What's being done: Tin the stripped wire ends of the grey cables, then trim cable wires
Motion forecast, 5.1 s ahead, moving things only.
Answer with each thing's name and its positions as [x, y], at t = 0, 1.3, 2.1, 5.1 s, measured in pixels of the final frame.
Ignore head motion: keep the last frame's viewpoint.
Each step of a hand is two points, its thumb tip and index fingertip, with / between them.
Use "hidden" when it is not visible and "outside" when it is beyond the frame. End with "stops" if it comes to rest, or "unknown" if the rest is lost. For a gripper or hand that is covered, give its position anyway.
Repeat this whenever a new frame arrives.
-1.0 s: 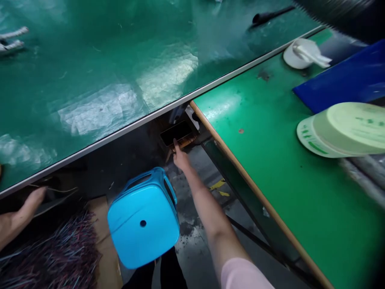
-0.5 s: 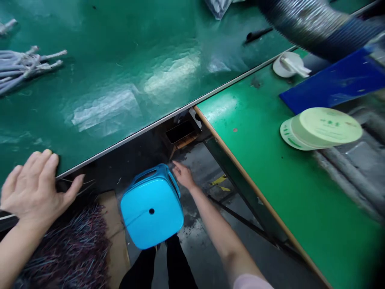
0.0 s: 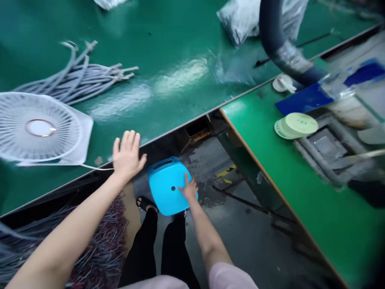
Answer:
small white desk fan: [41, 128] [9, 134] outside hidden
left hand: [146, 154]/[140, 133] [65, 161]/[18, 163] outside [24, 236]/[30, 233]
right hand: [181, 187]/[188, 174] [91, 101]/[93, 104] [93, 131]/[88, 133] unknown

